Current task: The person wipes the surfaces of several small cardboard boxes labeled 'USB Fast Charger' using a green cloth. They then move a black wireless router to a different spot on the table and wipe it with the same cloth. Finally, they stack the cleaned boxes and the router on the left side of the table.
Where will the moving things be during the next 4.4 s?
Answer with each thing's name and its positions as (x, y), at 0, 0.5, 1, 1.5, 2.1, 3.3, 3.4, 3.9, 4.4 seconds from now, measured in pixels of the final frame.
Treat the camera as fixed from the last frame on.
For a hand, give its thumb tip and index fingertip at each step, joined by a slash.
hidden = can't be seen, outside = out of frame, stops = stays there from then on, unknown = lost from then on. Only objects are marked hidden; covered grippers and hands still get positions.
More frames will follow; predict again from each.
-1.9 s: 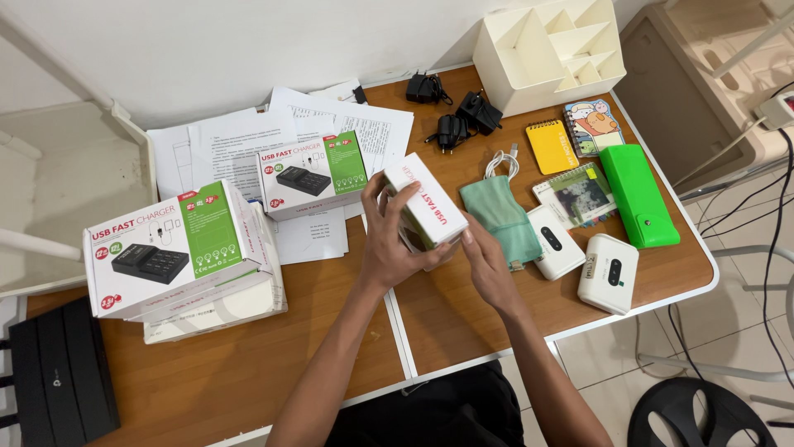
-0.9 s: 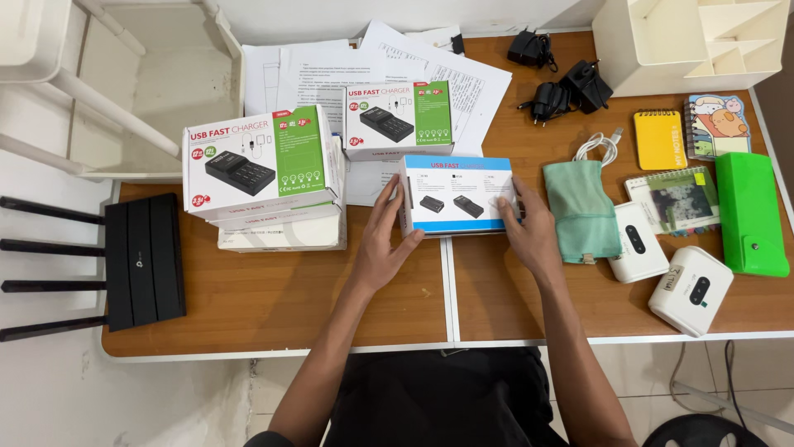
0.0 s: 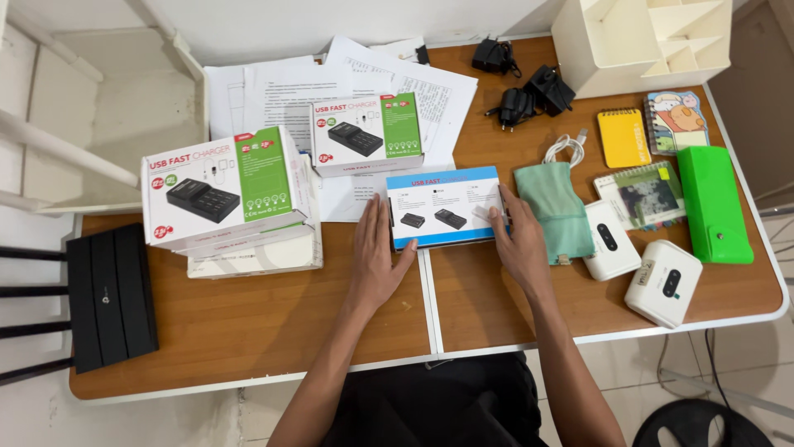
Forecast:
green cloth: (553, 211) (552, 190) (543, 191) (530, 192) (465, 204) (464, 213) (461, 207) (488, 201) (475, 224)
left hand: (414, 242)/(381, 202) (497, 241)/(493, 198) (495, 232)/(493, 197) (497, 237)/(486, 193) (430, 243)/(411, 190) (425, 244)/(405, 190) stops
right hand: (492, 208)/(502, 185) (536, 215)/(547, 188) (529, 200)/(539, 172) (533, 192)/(540, 164) (440, 220)/(441, 187) (437, 229)/(430, 196) (435, 220)/(426, 186) (460, 196)/(465, 163) (444, 232)/(445, 195)

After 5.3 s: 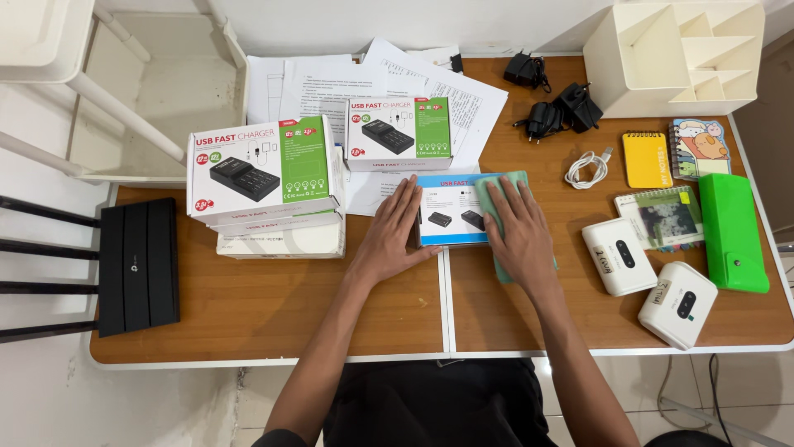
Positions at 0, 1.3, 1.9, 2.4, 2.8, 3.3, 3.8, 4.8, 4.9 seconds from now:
green cloth: (514, 221) (463, 226) (460, 228) (457, 206) (462, 232) (461, 227) (489, 214) (465, 216) (463, 213)
right hand: (488, 216)/(493, 184) (436, 228)/(430, 199) (440, 225)/(432, 200) (428, 203)/(428, 176) (438, 236)/(430, 208) (439, 227)/(432, 198) (465, 199)/(466, 171) (439, 215)/(437, 185) (437, 211)/(435, 183)

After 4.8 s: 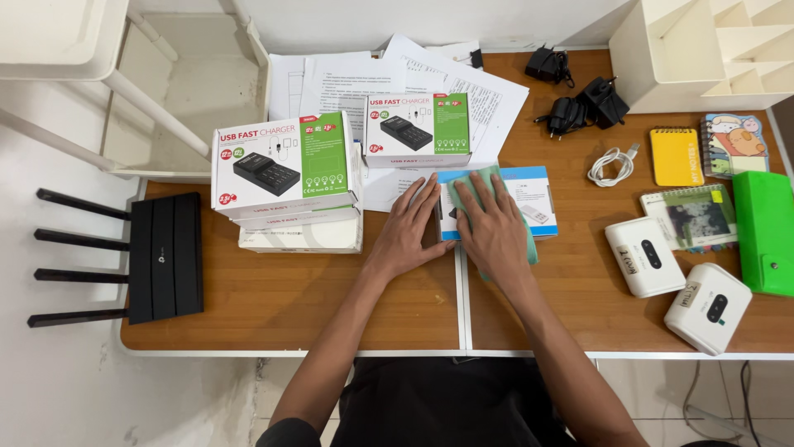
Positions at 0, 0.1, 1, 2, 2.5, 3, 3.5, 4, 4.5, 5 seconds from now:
green cloth: (488, 214) (485, 211) (490, 233) (491, 216) (526, 222) (506, 234) (514, 208) (525, 217) (529, 248) (531, 222)
left hand: (455, 245)/(437, 184) (454, 246)/(436, 186) (454, 248)/(438, 190) (452, 247)/(437, 193) (456, 247)/(437, 189) (472, 246)/(462, 196) stops
right hand: (461, 211)/(459, 182) (459, 208)/(457, 179) (461, 238)/(452, 209) (468, 202)/(465, 175) (508, 208)/(513, 184) (483, 235)/(484, 202) (494, 195)/(494, 168) (513, 207)/(512, 181) (502, 246)/(511, 212) (517, 208)/(518, 181)

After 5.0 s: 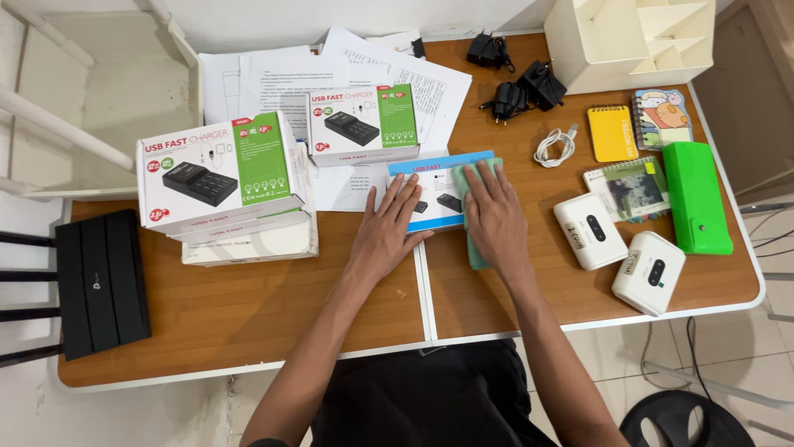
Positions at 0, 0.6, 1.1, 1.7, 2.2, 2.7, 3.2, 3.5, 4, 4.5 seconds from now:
green cloth: (485, 209) (470, 200) (467, 237) (478, 207) (437, 191) (398, 191) (417, 237) (421, 222) (464, 205) (467, 230)
left hand: (432, 236)/(419, 188) (432, 234)/(419, 187) (431, 235)/(413, 187) (426, 236)/(416, 190) (423, 240)/(397, 184) (418, 240)/(390, 182) (414, 243)/(400, 183) (417, 242)/(400, 183) stops
right hand: (470, 195)/(469, 168) (447, 195)/(451, 165) (458, 231)/(457, 199) (478, 190)/(479, 163) (439, 196)/(435, 166) (406, 192)/(399, 164) (418, 248)/(408, 213) (422, 214)/(414, 185) (456, 187)/(459, 161) (450, 223)/(458, 192)

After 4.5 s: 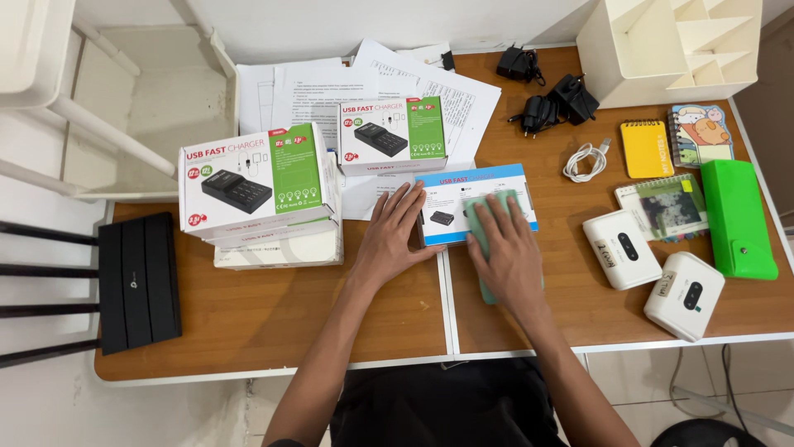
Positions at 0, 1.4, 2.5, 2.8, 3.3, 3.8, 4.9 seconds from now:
green cloth: (499, 242) (568, 247) (571, 234) stops
white portable wifi device: (622, 248) (622, 248) (617, 255) (635, 235) (641, 221) stops
left hand: (442, 253)/(421, 192) (545, 263)/(545, 219) (592, 297)/(592, 245) (595, 293)/(594, 241) (608, 277)/(608, 227) (605, 262)/(601, 219) (378, 279)/(381, 260)
right hand: (472, 235)/(480, 204) (591, 218)/(588, 204) (612, 263)/(637, 230) (633, 249)/(666, 221) (633, 225)/(667, 202) (639, 232)/(650, 212) (466, 230)/(457, 218)

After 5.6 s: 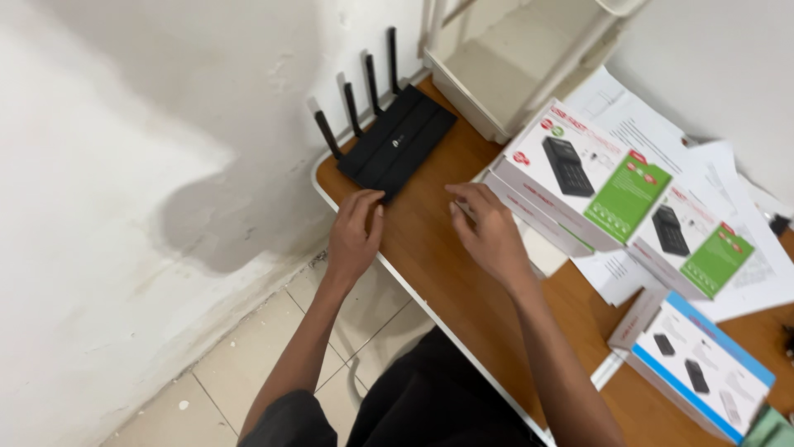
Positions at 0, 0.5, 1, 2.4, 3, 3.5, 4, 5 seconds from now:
black wireless router: (398, 144) (386, 151) (386, 151) (727, 282) outside outside outside (760, 213)
left hand: (379, 208)/(380, 194) (360, 202)/(334, 176) (366, 192)/(330, 168) (676, 327)/(689, 235) (757, 356)/outside (757, 247)/outside (739, 221)/(782, 172) (722, 216)/(744, 171)
right hand: (455, 206)/(450, 188) (417, 143)/(429, 113) (417, 138)/(441, 118) outside outside outside outside outside

